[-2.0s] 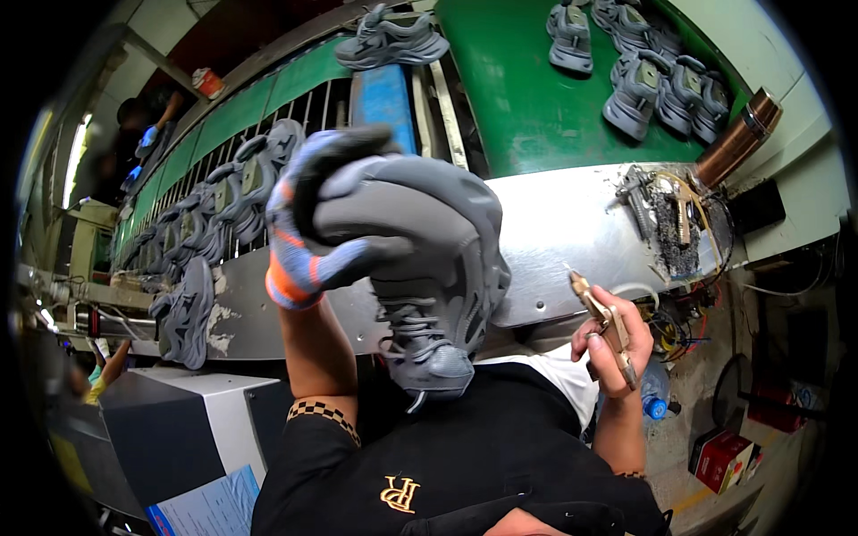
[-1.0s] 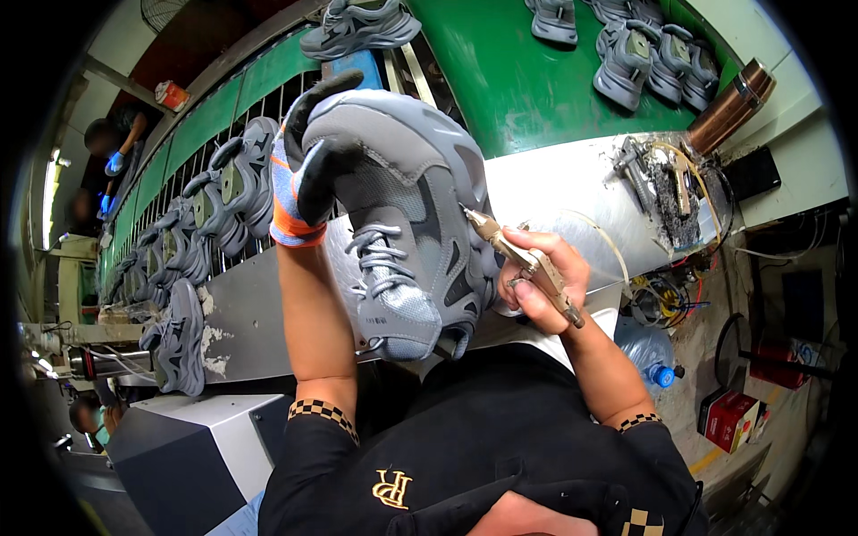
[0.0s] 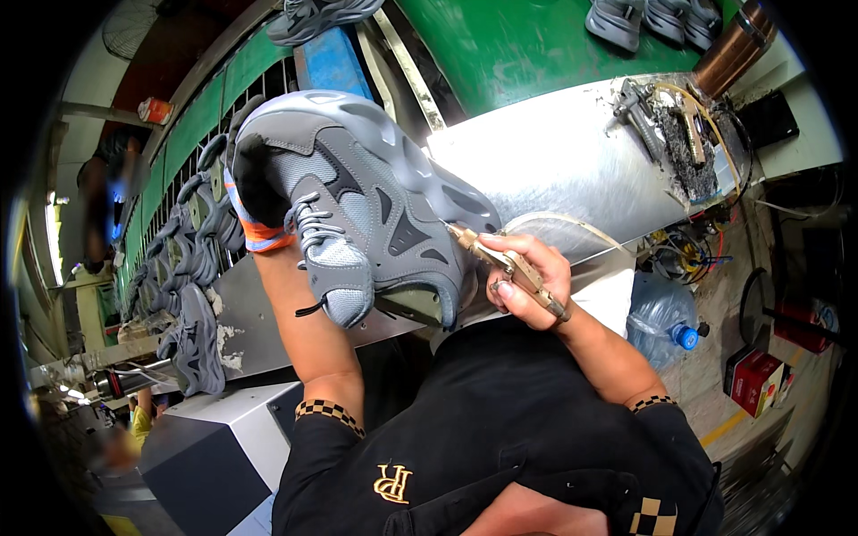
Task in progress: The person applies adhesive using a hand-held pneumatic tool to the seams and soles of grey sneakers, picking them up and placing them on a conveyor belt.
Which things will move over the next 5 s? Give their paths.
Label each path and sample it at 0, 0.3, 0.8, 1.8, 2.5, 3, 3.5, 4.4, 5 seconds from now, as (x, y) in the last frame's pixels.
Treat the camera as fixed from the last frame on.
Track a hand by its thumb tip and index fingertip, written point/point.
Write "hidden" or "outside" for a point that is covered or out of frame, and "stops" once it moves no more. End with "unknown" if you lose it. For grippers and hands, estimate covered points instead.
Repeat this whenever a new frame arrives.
brass pneumatic glue gun: (515, 271) (518, 256) (465, 242) (466, 265) (548, 260) (521, 269) (637, 178) (658, 191) (695, 217)
grey sneaker: (369, 208) (365, 218) (346, 235) (374, 253) (386, 256) (375, 258) (394, 218) outside outside
grey sneaker: (244, 167) (244, 167) (244, 167) (244, 167) (244, 167) (244, 167) (244, 167) (293, 165) (334, 236)
left hand: (247, 135)/(266, 102) (236, 164)/(255, 133) (251, 287)/(272, 266) (368, 326)/(421, 312) (434, 266)/(516, 281) (456, 233)/(506, 232) (323, 282)/(303, 242) (265, 83)/(259, 88) (295, 270)/(185, 202)
right hand: (504, 284)/(485, 237) (508, 272)/(485, 229) (455, 256)/(438, 215) (457, 282)/(435, 259) (532, 281)/(513, 259) (511, 278)/(505, 237) (630, 178)/(625, 150) (650, 184)/(658, 155) (681, 207)/(693, 182)

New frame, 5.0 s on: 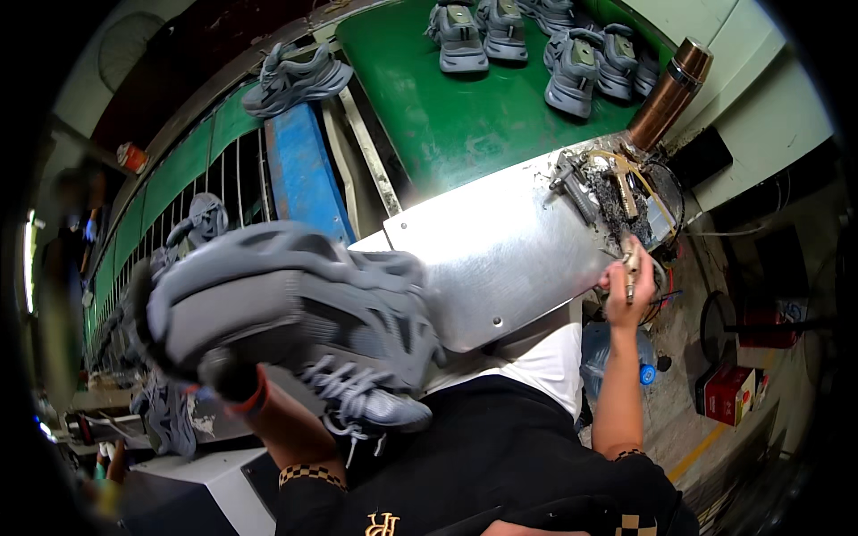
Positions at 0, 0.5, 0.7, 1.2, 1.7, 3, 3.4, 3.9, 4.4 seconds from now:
brass pneumatic glue gun: (630, 268) (533, 344) (455, 285) (464, 297) (458, 329) (418, 320) (420, 319) (430, 337) (463, 348)
grey sneaker: (302, 315) (363, 331) (355, 319) (341, 279) (333, 279) (318, 332) (333, 331) (342, 324) (354, 313)
left hand: (281, 348)/(188, 284) (342, 324)/(296, 187) (326, 286)/(297, 171) (281, 213)/(280, 160) (236, 201)/(248, 171) (282, 409)/(306, 399) (331, 413)/(363, 407) (343, 401)/(382, 395) (356, 384)/(411, 385)
right hand: (615, 262)/(626, 237) (520, 376)/(493, 286) (441, 322)/(396, 233) (454, 319)/(435, 261) (449, 344)/(429, 301) (411, 333)/(397, 296) (412, 331)/(397, 296) (421, 350)/(405, 314) (456, 363)/(438, 330)

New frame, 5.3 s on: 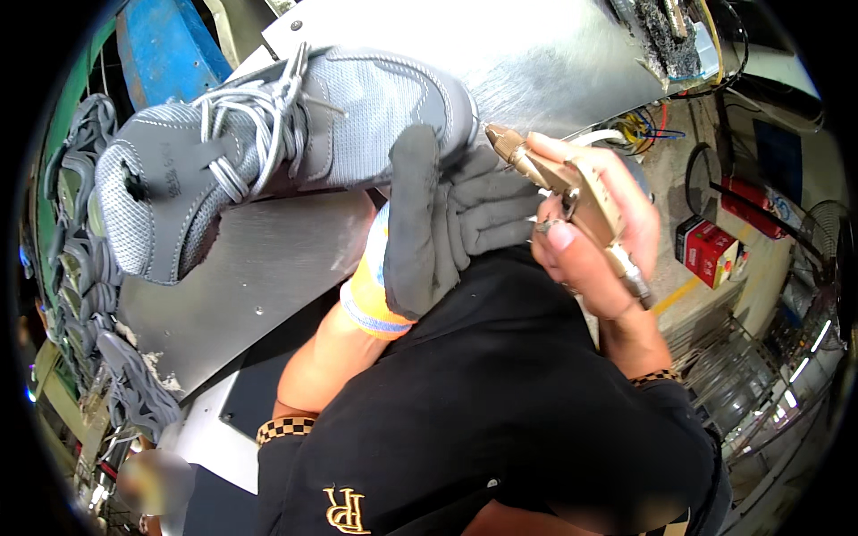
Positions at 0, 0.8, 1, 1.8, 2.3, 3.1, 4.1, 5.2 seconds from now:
brass pneumatic glue gun: (579, 198) (630, 60) (615, 52) (662, 69) (649, 68) (838, 249) (455, 129) (370, 126)
grey sneaker: (282, 147) (288, 93) outside hidden hidden hidden hidden hidden
grey sneaker: (83, 154) (83, 154) (83, 154) (169, 134) (106, 150) (284, 115) (250, 120) (222, 195)
left hand: (397, 126)/(519, 148) (199, 246)/(145, 178) outside (102, 84)/(87, 105) unknown
right hand: (548, 219)/(536, 140) (620, 63)/(607, 21) (602, 60)/(596, 16) (656, 67)/(653, 28) (642, 47)/(640, 15) unknown

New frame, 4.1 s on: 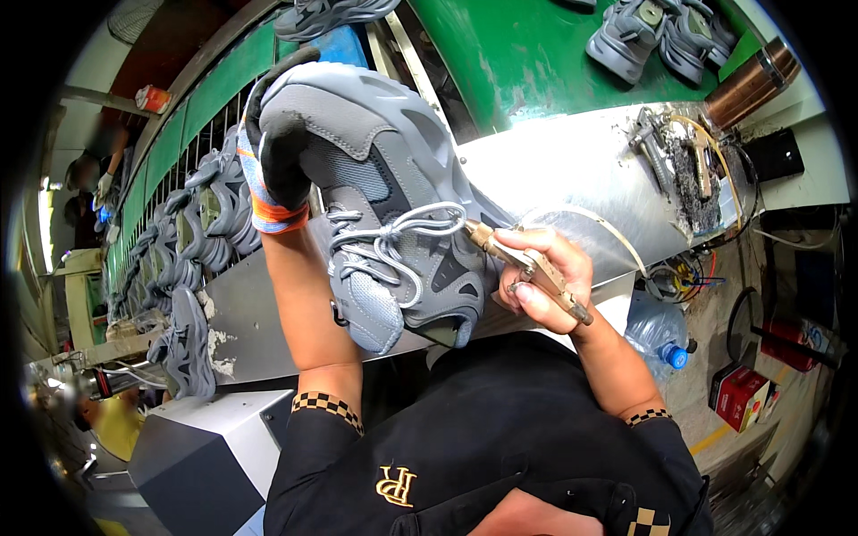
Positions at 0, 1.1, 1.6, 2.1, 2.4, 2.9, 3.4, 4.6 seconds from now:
brass pneumatic glue gun: (534, 268) (487, 253) (476, 256) (485, 273) (497, 279) (555, 313) (616, 305) (579, 194)
grey sneaker: (389, 208) (354, 251) (378, 267) (386, 259) (397, 254) (416, 249) (454, 249) (424, 219)
left hand: (269, 126)/(292, 89) (266, 308)/(292, 288) (363, 362)/(386, 345) (381, 344)/(417, 334) (398, 336)/(442, 328) (429, 311)/(486, 319) (512, 272)/(565, 297) (374, 307)/(329, 244)
right hand: (517, 286)/(500, 232) (476, 265)/(460, 223) (467, 272)/(454, 235) (477, 286)/(460, 245) (491, 297)/(473, 263) (545, 333)/(527, 293) (595, 325)/(587, 288) (565, 200)/(548, 168)

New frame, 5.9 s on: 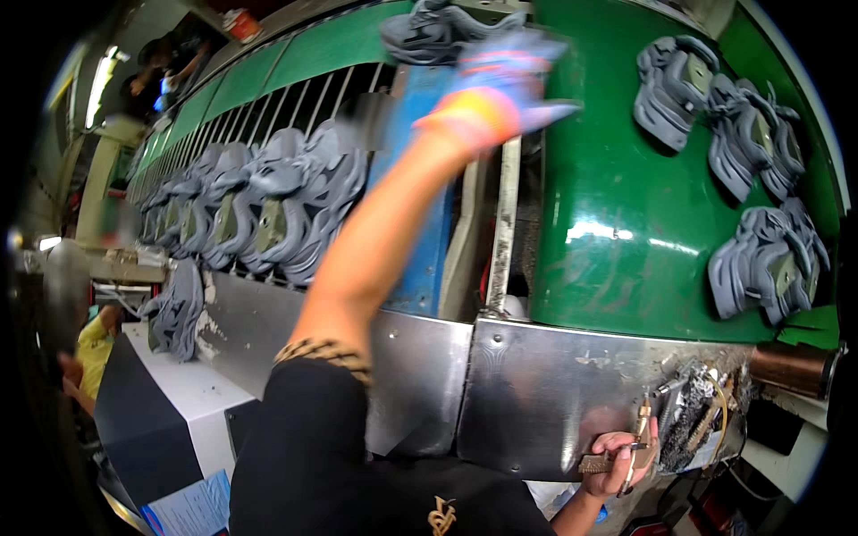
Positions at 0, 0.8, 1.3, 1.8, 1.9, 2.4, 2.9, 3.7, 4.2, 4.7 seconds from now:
brass pneumatic glue gun: (633, 449) (648, 414) (634, 425) (641, 426) (646, 435) (650, 481) (623, 514) (603, 510) (566, 462) (549, 459)
grey sneaker: (315, 198) (196, 339) (211, 359) stops
grey sneaker: (176, 310) (176, 310) (169, 306) (159, 278) (303, 308) (523, 377) (470, 518) (480, 476) (490, 452) (475, 403)
left hand: (567, 108)/(552, 45) (180, 350)/(154, 335) (142, 317)/(131, 315) (104, 335)/(104, 332) (194, 324)/(150, 288) (404, 295)/(410, 268) (434, 502)/(424, 398) (484, 458)/(560, 280) (455, 347)/(501, 162) (401, 197)/(452, 126)
right hand: (629, 448)/(655, 414) (646, 406)/(669, 374) (639, 411)/(662, 377) (639, 419)/(662, 386) (643, 428)/(668, 395) (648, 479)/(671, 455) (608, 523)/(640, 484) (569, 514)/(608, 463) (544, 470)/(563, 422) (531, 468)/(543, 425)

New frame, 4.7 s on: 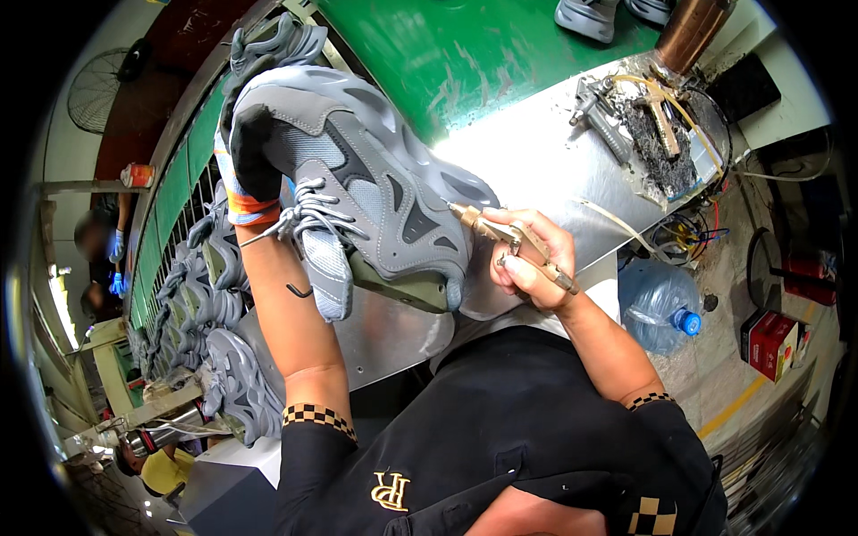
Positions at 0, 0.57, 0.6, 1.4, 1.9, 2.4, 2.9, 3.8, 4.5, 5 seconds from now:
brass pneumatic glue gun: (520, 241) (510, 231) (505, 226) (453, 239) (463, 261) (478, 291) (518, 311) (583, 323) (625, 204) (644, 218)
grey sneaker: (369, 194) (353, 205) (351, 201) (368, 278) (377, 276) (381, 275) (391, 269) (418, 285) (424, 242) (470, 7)
left hand: (247, 109)/(264, 72) (236, 195)/(243, 173) (239, 205)/(245, 183) (351, 366)/(370, 345) (382, 360)/(408, 343) (393, 354)/(427, 341) (409, 342)/(457, 333) (499, 270)/(562, 288) (372, 310)/(328, 222) (384, 35)/(351, 6)
right hand: (507, 258)/(487, 214) (496, 240)/(478, 201) (490, 239)/(473, 199) (444, 253)/(427, 220) (452, 281)/(436, 249) (472, 310)/(453, 274) (510, 332)/(490, 294) (562, 333)/(561, 285) (615, 214)/(610, 173) (633, 215)/(642, 175)

